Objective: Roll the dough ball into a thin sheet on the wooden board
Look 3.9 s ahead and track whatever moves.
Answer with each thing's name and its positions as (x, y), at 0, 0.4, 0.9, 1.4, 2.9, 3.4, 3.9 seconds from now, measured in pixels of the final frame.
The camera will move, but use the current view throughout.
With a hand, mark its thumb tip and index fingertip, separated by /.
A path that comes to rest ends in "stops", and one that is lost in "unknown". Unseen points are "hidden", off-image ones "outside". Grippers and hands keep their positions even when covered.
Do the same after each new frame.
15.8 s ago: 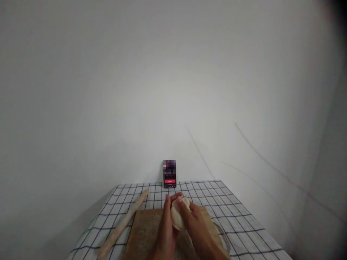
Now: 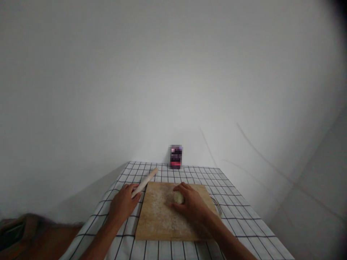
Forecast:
pale dough ball: (179, 198) (175, 198) (178, 198) (178, 198) (184, 196) (187, 195) (199, 210)
wooden rolling pin: (143, 186) (142, 186) (141, 181) (179, 185) (213, 186) stops
left hand: (138, 192)/(138, 188) (137, 192)/(138, 188) (134, 188)/(135, 187) (172, 188)/(171, 193) unknown
right hand: (174, 204)/(173, 190) (171, 203)/(168, 193) (186, 184)/(179, 178) (192, 175)/(191, 178) (186, 169)/(178, 175) unknown

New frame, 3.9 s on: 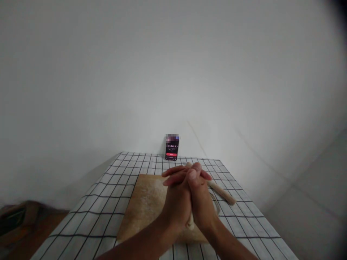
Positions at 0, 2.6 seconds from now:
left hand: (200, 165)/(205, 174) (181, 137)/(184, 140)

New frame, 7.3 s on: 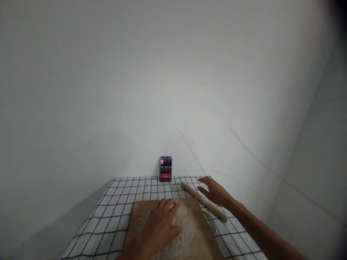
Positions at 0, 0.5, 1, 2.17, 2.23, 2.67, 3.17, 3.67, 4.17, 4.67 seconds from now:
pale dough ball: hidden (164, 215) (172, 211) (173, 219) (172, 218) (172, 219) (173, 216) (167, 221) stops
wooden rolling pin: (203, 200) (205, 195) (211, 191) (212, 190) (212, 189) (212, 190) (219, 186) (201, 184) (167, 214) (167, 214)
left hand: (176, 224)/(179, 204) (165, 225)/(170, 207) (174, 219)/(183, 205) (176, 220)/(178, 220) (177, 221)/(178, 219) (177, 219)/(180, 220) (182, 220)/(184, 214) (151, 199)/(155, 200) (157, 200)/(159, 211) (155, 206)/(160, 204)
right hand: (198, 185)/(197, 182) (208, 199)/(209, 201) (213, 196)/(211, 198) (213, 196)/(214, 202) (213, 196)/(214, 203) (213, 196)/(214, 203) (217, 194)/(220, 199) (202, 190)/(208, 196) (169, 213)/(187, 214) (176, 198)/(187, 211)

